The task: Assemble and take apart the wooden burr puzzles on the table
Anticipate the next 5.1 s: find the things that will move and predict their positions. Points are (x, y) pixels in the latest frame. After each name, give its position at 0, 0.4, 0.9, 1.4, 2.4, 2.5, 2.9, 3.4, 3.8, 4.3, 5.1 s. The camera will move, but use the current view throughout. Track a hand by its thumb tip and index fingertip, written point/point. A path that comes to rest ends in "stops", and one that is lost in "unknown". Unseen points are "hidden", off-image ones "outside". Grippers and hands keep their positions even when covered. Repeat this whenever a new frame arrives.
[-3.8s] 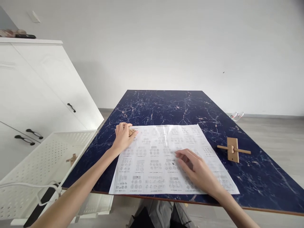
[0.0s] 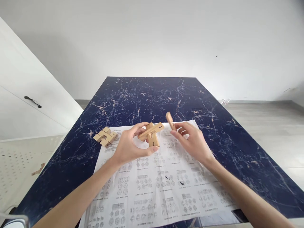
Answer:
flat wooden slat with a notched slot: (170, 121) (169, 136) (164, 134) (164, 134) (164, 134) (164, 134) (164, 134) (163, 138) (164, 143) (160, 133) (131, 128)
flat wooden slat with an oval slot: (151, 131) (153, 137) (162, 138) (161, 135) (165, 131) (171, 124) (170, 126) (163, 132) (164, 137) (162, 129) (134, 124)
flat wooden slat with a side cut: (153, 138) (156, 143) (162, 151) (157, 148) (162, 149) (169, 158) (154, 142) (156, 147) (163, 151) (148, 144) (128, 136)
left hand: (157, 148)/(152, 125) (161, 158)/(154, 129) (168, 169)/(165, 136) (169, 166)/(163, 130) (159, 152)/(165, 161) (164, 156)/(167, 164) (156, 138)/(146, 149) (154, 141)/(150, 134) (165, 148)/(161, 132) (162, 132)/(159, 129) (138, 128)/(137, 115)
right hand: (172, 130)/(172, 128) (168, 140)/(166, 130) (170, 138)/(171, 141) (168, 137)/(169, 140) (172, 133)/(175, 138) (177, 127)/(180, 134) (177, 125)/(175, 127) (172, 131)/(168, 134) (172, 133)/(167, 135) (172, 134)/(170, 134) (172, 136)/(169, 137)

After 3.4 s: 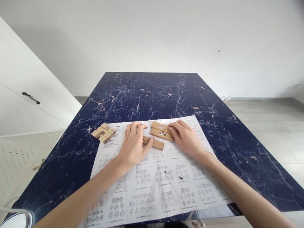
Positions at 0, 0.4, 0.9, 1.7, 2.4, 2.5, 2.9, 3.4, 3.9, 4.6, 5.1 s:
flat wooden slat with a notched slot: (162, 134) (163, 139) (159, 129) (130, 124) (119, 124) (119, 124) (121, 124) (123, 125) (122, 124) (125, 125) (126, 125)
flat wooden slat with an oval slot: (162, 128) (163, 132) (160, 125) (133, 120) (129, 120) (129, 120) (133, 124) (128, 122) stops
flat wooden slat with a side cut: (154, 143) (162, 147) (146, 140) (127, 132) (121, 132) (121, 132) (132, 137) (127, 135) (120, 131) (122, 131) (123, 132)
left hand: (152, 137)/(149, 130) (164, 143)/(160, 128) (161, 128)/(158, 125) (137, 124)/(136, 111) (111, 118)/(117, 111) (117, 120)/(120, 110) (138, 132)/(137, 118) (139, 142)/(126, 113) (130, 136)/(120, 111) (131, 130)/(126, 114) (133, 132)/(130, 119)
right hand: (171, 127)/(167, 130) (171, 129)/(166, 131) (171, 130)/(169, 131) (170, 132)/(168, 133) stops

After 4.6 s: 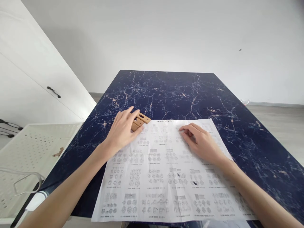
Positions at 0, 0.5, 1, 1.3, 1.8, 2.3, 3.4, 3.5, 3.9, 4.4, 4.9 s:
flat wooden slat with a side cut: (135, 127) (136, 127) (128, 124) stops
notched wooden block marked 2: hidden hidden hidden hidden hidden hidden (169, 141) (168, 141) (166, 138) (168, 133) (164, 123)
notched wooden block marked 1: (119, 134) (119, 134) (119, 134) (119, 134) (118, 133) (118, 133) (174, 140) stops
notched wooden block marked 3: (123, 131) (123, 131) (123, 131) (123, 131) (123, 132) (124, 132) (181, 140) stops
left hand: (145, 126)/(140, 111) (146, 128)/(143, 116) (135, 140)/(124, 115) (125, 143)/(111, 122) (128, 136)/(117, 119) (128, 137)/(117, 122) (185, 155)/(179, 128) (180, 156)/(173, 128) (170, 149)/(167, 132) (172, 144)/(167, 127) (165, 129)/(165, 120)

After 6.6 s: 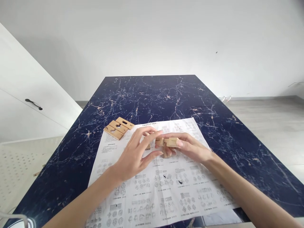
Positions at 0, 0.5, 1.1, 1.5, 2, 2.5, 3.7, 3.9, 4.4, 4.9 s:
notched wooden block marked 1: (166, 142) (146, 130) (142, 127) (149, 130) (162, 140) (161, 140) (159, 156) (161, 155) (161, 149) (161, 149)
notched wooden block marked 3: (168, 152) (168, 152) (162, 147) (163, 135) (159, 145) (159, 143) (157, 148) (158, 147) (157, 143) (156, 144)
left hand: (160, 151)/(165, 134) (148, 137)/(148, 133) (142, 130)/(149, 133) (150, 135)/(150, 125) (163, 150)/(161, 131) (163, 150)/(159, 129) (158, 145)/(162, 143) (160, 146)/(163, 140) (170, 161)/(165, 140) (167, 164)/(163, 142)
right hand: (174, 143)/(157, 143) (166, 142)/(162, 136) (165, 145)/(158, 141) (167, 138)/(164, 133) (163, 148)/(168, 138) (163, 147)/(166, 134) (163, 143)/(159, 140) (163, 141)/(160, 140) (163, 138)/(159, 138) (163, 141)/(157, 139)

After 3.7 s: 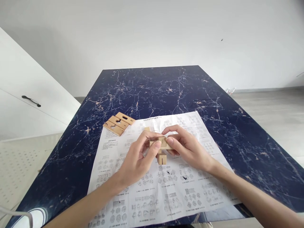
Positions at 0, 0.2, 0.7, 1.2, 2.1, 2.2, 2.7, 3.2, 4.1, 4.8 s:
notched wooden block marked 2: (147, 130) (147, 130) (147, 130) (147, 130) (147, 130) (147, 130) (147, 130) (147, 130) (150, 143) (165, 132)
notched wooden block marked 1: (162, 152) (164, 151) (163, 144) (163, 145) (164, 148) (165, 146) (164, 146) (138, 124) (141, 126) (151, 132)
notched wooden block marked 3: (161, 144) (161, 144) (160, 139) (159, 140) (160, 140) (161, 140) (160, 140) (134, 120) (138, 122) (148, 128)
left hand: (161, 141)/(165, 139) (163, 142)/(166, 136) (174, 158)/(168, 135) (171, 160)/(166, 138) (174, 160)/(167, 136) (174, 160)/(168, 136) (173, 160)/(166, 135) (147, 126)/(142, 121) (152, 130)/(141, 117) (160, 142)/(150, 121)
right hand: (166, 139)/(162, 136) (166, 137)/(162, 136) (167, 134)/(161, 133) (166, 136)/(159, 134) (167, 136)/(159, 134) (167, 136)/(160, 134) (167, 136)/(159, 133) (155, 156)/(147, 140) (151, 157)/(147, 145) (167, 135)/(165, 129)

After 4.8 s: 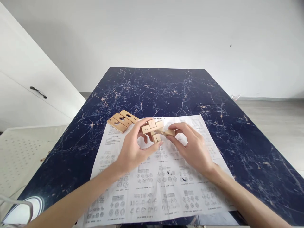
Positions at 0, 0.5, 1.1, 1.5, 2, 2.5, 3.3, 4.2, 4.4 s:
flat wooden slat with a notched slot: (122, 119) (122, 119) (122, 119) (122, 119) (122, 119) (122, 119) (122, 119) (128, 121) (130, 122)
notched wooden block marked 2: (168, 132) (166, 136) (165, 140) (163, 145) (165, 140) (168, 148) (169, 140) (202, 121) (202, 121)
notched wooden block marked 1: (154, 132) (158, 137) (160, 143) (162, 148) (163, 145) (164, 149) (165, 144) (202, 123) (202, 123)
notched wooden block marked 3: (152, 127) (156, 132) (157, 137) (160, 139) (159, 137) (159, 146) (161, 140) (206, 122) (206, 122)
left hand: (163, 142)/(154, 121) (166, 148)/(158, 126) (166, 153)/(162, 130) (168, 158)/(165, 135) (171, 157)/(167, 131) (170, 164)/(170, 134) (173, 159)/(167, 129) (137, 122)/(127, 110) (139, 123)/(131, 112)
right hand: (169, 135)/(169, 130) (169, 140)/(165, 135) (170, 143)/(162, 138) (169, 148)/(160, 143) (170, 141)/(167, 137) (169, 139)/(177, 155) (170, 137)/(175, 151) (181, 124)/(177, 125) (179, 124)/(176, 126)

